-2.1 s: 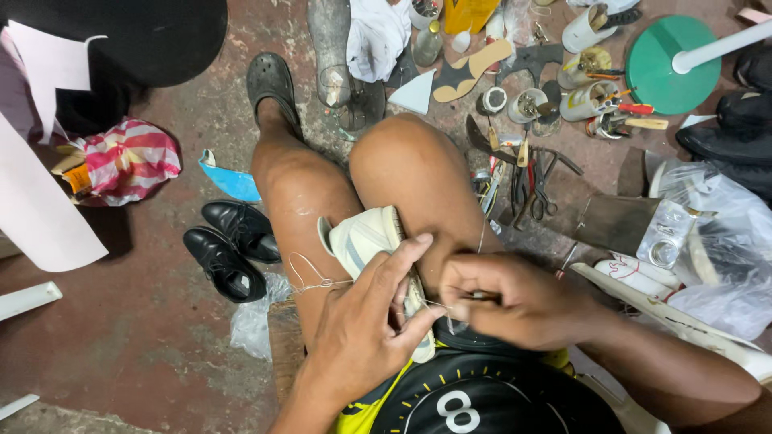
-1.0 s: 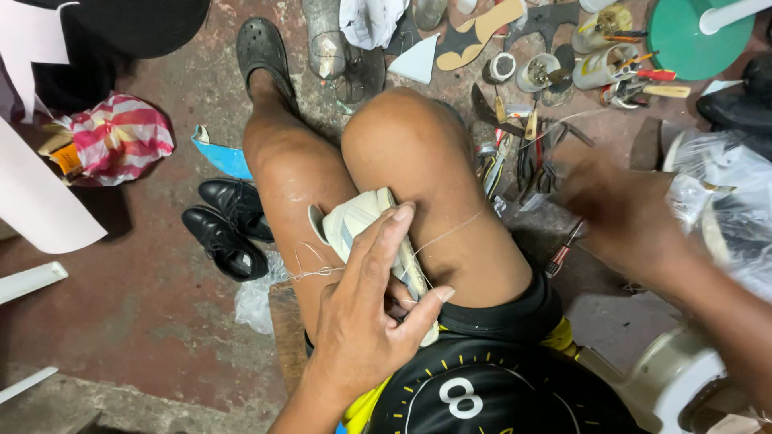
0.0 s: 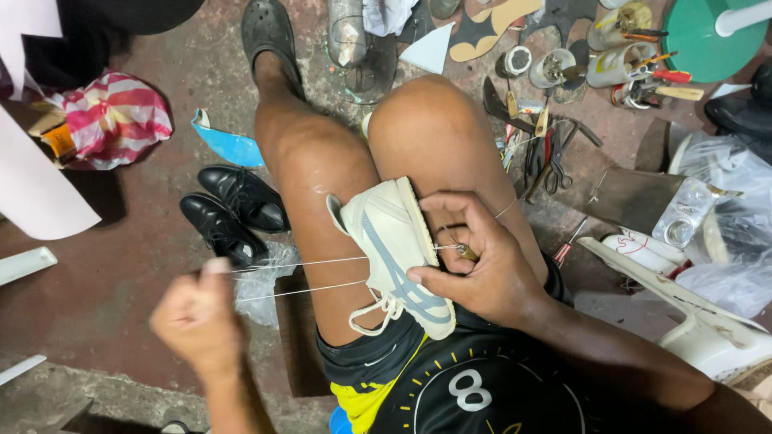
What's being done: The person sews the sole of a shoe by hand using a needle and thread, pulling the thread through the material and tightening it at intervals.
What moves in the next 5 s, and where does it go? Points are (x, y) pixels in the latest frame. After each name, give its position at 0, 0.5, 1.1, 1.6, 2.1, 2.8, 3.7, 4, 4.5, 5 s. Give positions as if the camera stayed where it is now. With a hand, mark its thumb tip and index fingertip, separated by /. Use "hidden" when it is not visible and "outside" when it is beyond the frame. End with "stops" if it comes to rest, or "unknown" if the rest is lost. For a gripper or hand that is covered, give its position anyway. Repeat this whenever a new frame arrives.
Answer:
cream sneaker with grey stripes: (399, 257) (400, 252) (401, 244) (400, 245) (398, 251) (375, 282) (382, 280) (381, 275) (393, 255) (397, 257)
wooden-handled sewing awl: (466, 251) (472, 259) (471, 245) (526, 211) (494, 196) (538, 218) (433, 290) (443, 281) (470, 245) (469, 244)
white sewing thread: (308, 275) (454, 244) (447, 240) (493, 211) (457, 237) (439, 236) (462, 205) stops
left hand: (219, 258)/(207, 309) (371, 258)/(364, 245) (368, 250)/(349, 275) (380, 258)/(380, 247) (392, 277)/(388, 254) (321, 279)/(335, 232) (345, 279)/(358, 251) (356, 274)/(366, 255) (365, 269)/(381, 253) (391, 278)/(393, 251)
right hand: (416, 274)/(427, 205) (431, 293)/(442, 192) (456, 268)/(460, 236) (518, 182)/(512, 204) (466, 198)/(475, 220) (514, 222)/(501, 198) (444, 300)/(400, 271) (455, 289)/(408, 262) (477, 248)/(436, 228) (470, 245)/(442, 234)

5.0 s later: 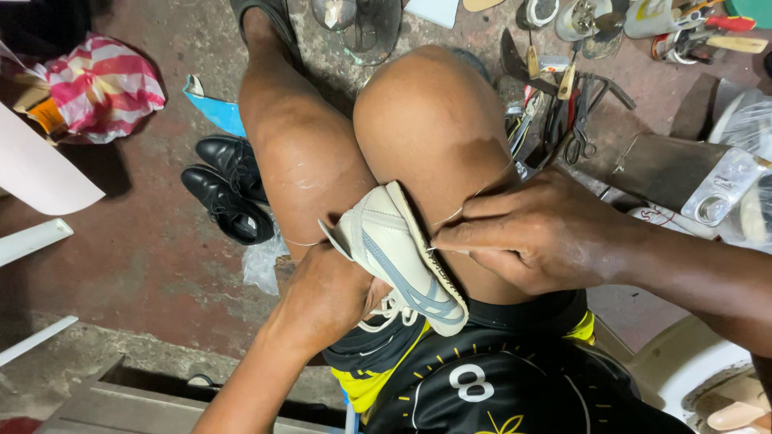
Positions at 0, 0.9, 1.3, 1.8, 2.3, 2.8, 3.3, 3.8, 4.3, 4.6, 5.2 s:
cream sneaker with grey stripes: (397, 258) (403, 270) (408, 267) (395, 257) (397, 253) (396, 251) (384, 258) (393, 241) (393, 253) (387, 260) (386, 257)
wooden-handled sewing awl: (473, 251) (477, 245) (488, 233) (477, 240) (452, 252) hidden hidden hidden (462, 255) (534, 271) (527, 268)
white sewing thread: (456, 213) (296, 280) (343, 290) (445, 214) (469, 194) (447, 229) (455, 215) (487, 250) (434, 276) (463, 216) (468, 287)
left hand: (391, 280)/(393, 252) (222, 269)/(233, 270) (358, 277)/(345, 267) (339, 255)/(351, 275) (369, 264)/(367, 278) (366, 263)/(370, 267) (372, 265)/(358, 264) (466, 254)/(459, 248) (328, 264)/(320, 220) (376, 274)/(380, 225) (436, 301)/(424, 234)
right hand: (474, 252)/(443, 240) (446, 257)/(443, 247) (457, 249)/(456, 240) (455, 251)/(442, 240) (456, 258)/(443, 239) (441, 255)/(465, 226) (499, 208)/(557, 187) (497, 271)/(530, 233) (454, 266)/(458, 257) (487, 289)/(482, 276) (510, 300)/(501, 293)

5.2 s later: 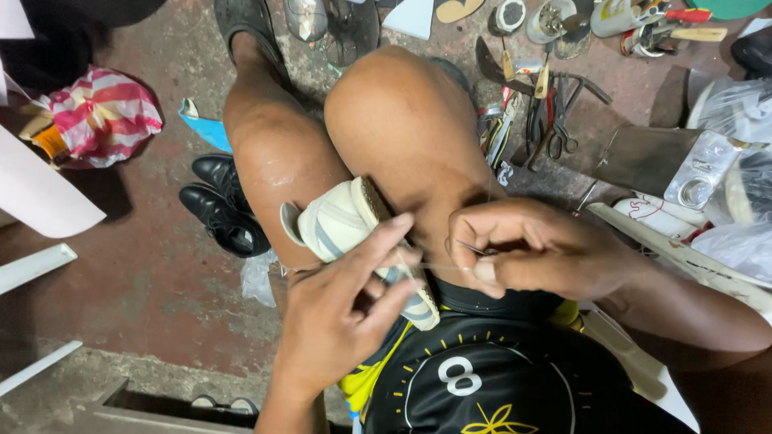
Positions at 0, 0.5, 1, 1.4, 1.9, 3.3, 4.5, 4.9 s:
cream sneaker with grey stripes: (362, 247) (377, 247) (374, 251) (373, 246) (366, 262) (382, 247) (370, 259) (356, 308)
wooden-handled sewing awl: (492, 250) (490, 239) (488, 229) (487, 221) (443, 246) (516, 196) (520, 214) (550, 201)
white sewing thread: (428, 263) (428, 212) (449, 210) (435, 224) (421, 241) (444, 225) (441, 218) (420, 220)
left hand: (412, 288)/(394, 222) (441, 294)/(375, 202) (438, 287)/(383, 195) (311, 277)/(294, 247) (339, 276)/(312, 307) (346, 266)/(348, 256) (342, 265)/(349, 228) (283, 285)/(310, 230)
right hand: (478, 280)/(470, 275) (503, 178)/(501, 162) (676, 120)/(677, 52) (475, 219)/(453, 181) (398, 279)/(403, 208) (474, 216)/(481, 214) (516, 182)/(485, 193) (536, 209)/(513, 172)

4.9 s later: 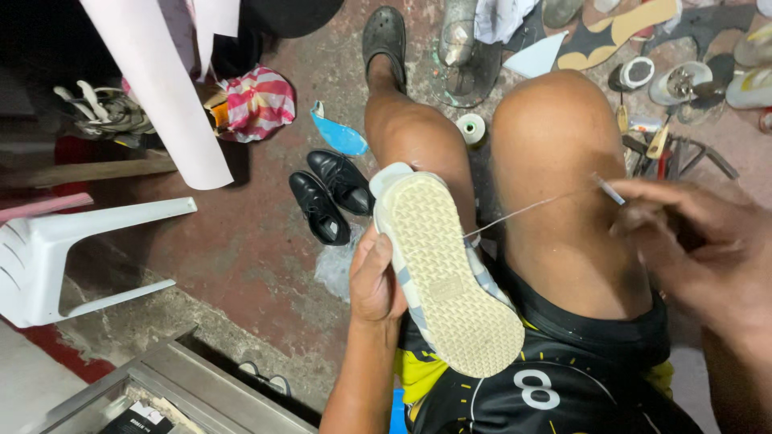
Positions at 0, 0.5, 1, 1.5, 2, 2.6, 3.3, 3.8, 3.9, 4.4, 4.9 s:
cream sneaker with grey stripes: (443, 272) (449, 273) (445, 249) (462, 234) (468, 227) (493, 251) (467, 236) (465, 237) (465, 243) (456, 249) (462, 250)
wooden-handled sewing awl: (651, 217) (486, 274) (500, 256) (536, 242) (560, 235) (589, 227) (562, 222) (530, 229) (527, 234) (526, 236) hidden
white sewing thread: (513, 215) (543, 195) (543, 195) (543, 195) (543, 195) (370, 235) hidden hidden hidden (540, 187) (545, 189)
left hand: (383, 238)/(411, 203) (399, 246)/(426, 211) (424, 242)/(436, 227) (477, 250)/(467, 222) (489, 246)/(479, 220) (287, 213)/(270, 200) (406, 202)/(420, 202) (415, 220)/(431, 198) (421, 225)/(437, 204) (430, 242)/(436, 242) (436, 240)/(438, 243)
right hand: (635, 223)/(617, 185) (488, 280)/(456, 252) (508, 268)/(475, 236) (536, 245)/(509, 224) (513, 250)/(517, 238) (556, 225)/(546, 217) (533, 228)/(520, 225) (527, 238)/(514, 226) (527, 239)/(515, 227) (524, 240)/(512, 229) (524, 255)/(516, 232)

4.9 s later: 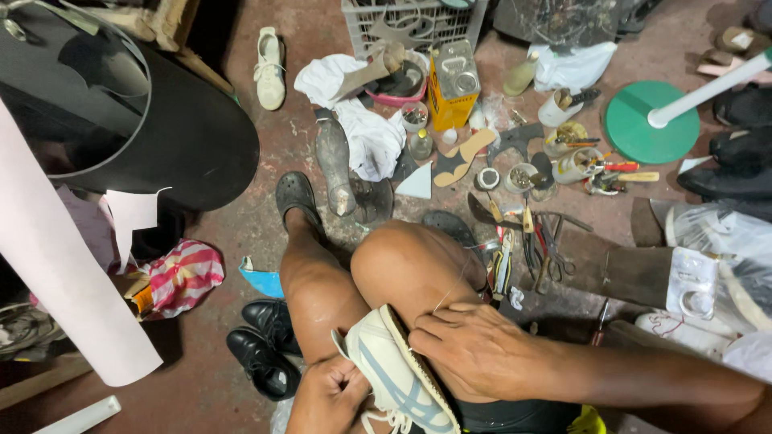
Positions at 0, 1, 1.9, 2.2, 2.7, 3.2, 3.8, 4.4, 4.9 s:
cream sneaker with grey stripes: (396, 376) (397, 378) (393, 373) (389, 372) (415, 367) (399, 369) (375, 361) (377, 342) (384, 349)
wooden-handled sewing awl: hidden hidden (489, 337) (441, 358) (457, 342) (472, 328) (432, 343) (469, 339) (451, 330)
white sewing thread: (442, 300) (433, 329) (436, 350) (331, 399) (468, 359) (438, 339) (320, 376) (415, 320) (418, 332)
left hand: (370, 374)/(374, 376) (386, 378)/(346, 373) (391, 370)/(388, 320) (444, 379)/(399, 303) (470, 379)/(419, 292) (372, 383)/(361, 348) (279, 389)/(264, 433) (366, 361)/(351, 363) (351, 368)/(342, 392)
right hand: (436, 368)/(424, 349) (465, 325)/(498, 301) (466, 354)/(467, 346) (430, 362)/(424, 350) (557, 257)/(555, 244) (466, 321)/(446, 303) (398, 376)/(403, 321) (455, 384)/(434, 290) (441, 341)/(445, 336)

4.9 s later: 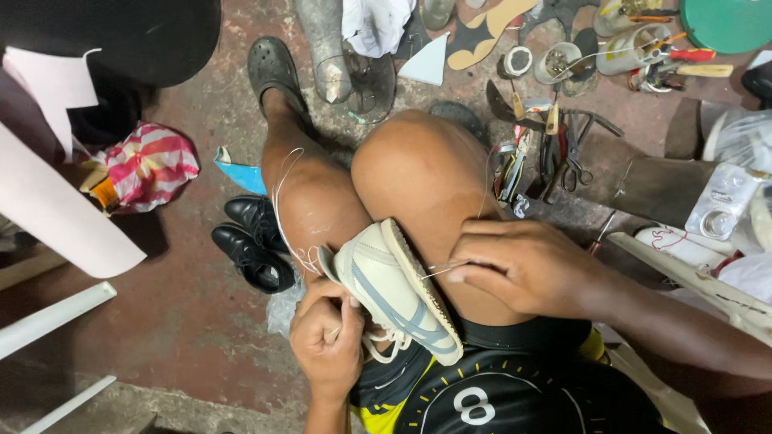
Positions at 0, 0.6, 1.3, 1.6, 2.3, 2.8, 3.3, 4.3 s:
cream sneaker with grey stripes: (396, 292) (393, 289) (374, 290) (361, 345) (360, 347) (366, 302) (378, 296) (379, 303)
wooden-handled sewing awl: (473, 264) (466, 226) (489, 252) (546, 215) (409, 327) (445, 282) (446, 279) (478, 245)
white sewing thread: (437, 271) (429, 278) (443, 255) (429, 263) (445, 250) (445, 250) (445, 250) (306, 326)
left hand: (354, 295)/(345, 319) (381, 305)/(377, 287) (364, 289)/(365, 264) (302, 309)/(319, 250) (329, 313)/(345, 261) (387, 309)/(381, 293) (406, 301)/(388, 310) (331, 324)/(311, 298)
right hand: (461, 276)/(464, 268) (455, 247)/(462, 268) (488, 227)/(467, 240) (524, 222)/(505, 197) (411, 328)/(375, 310) (450, 287)/(417, 271) (443, 284)/(423, 270) (450, 265)/(442, 255)

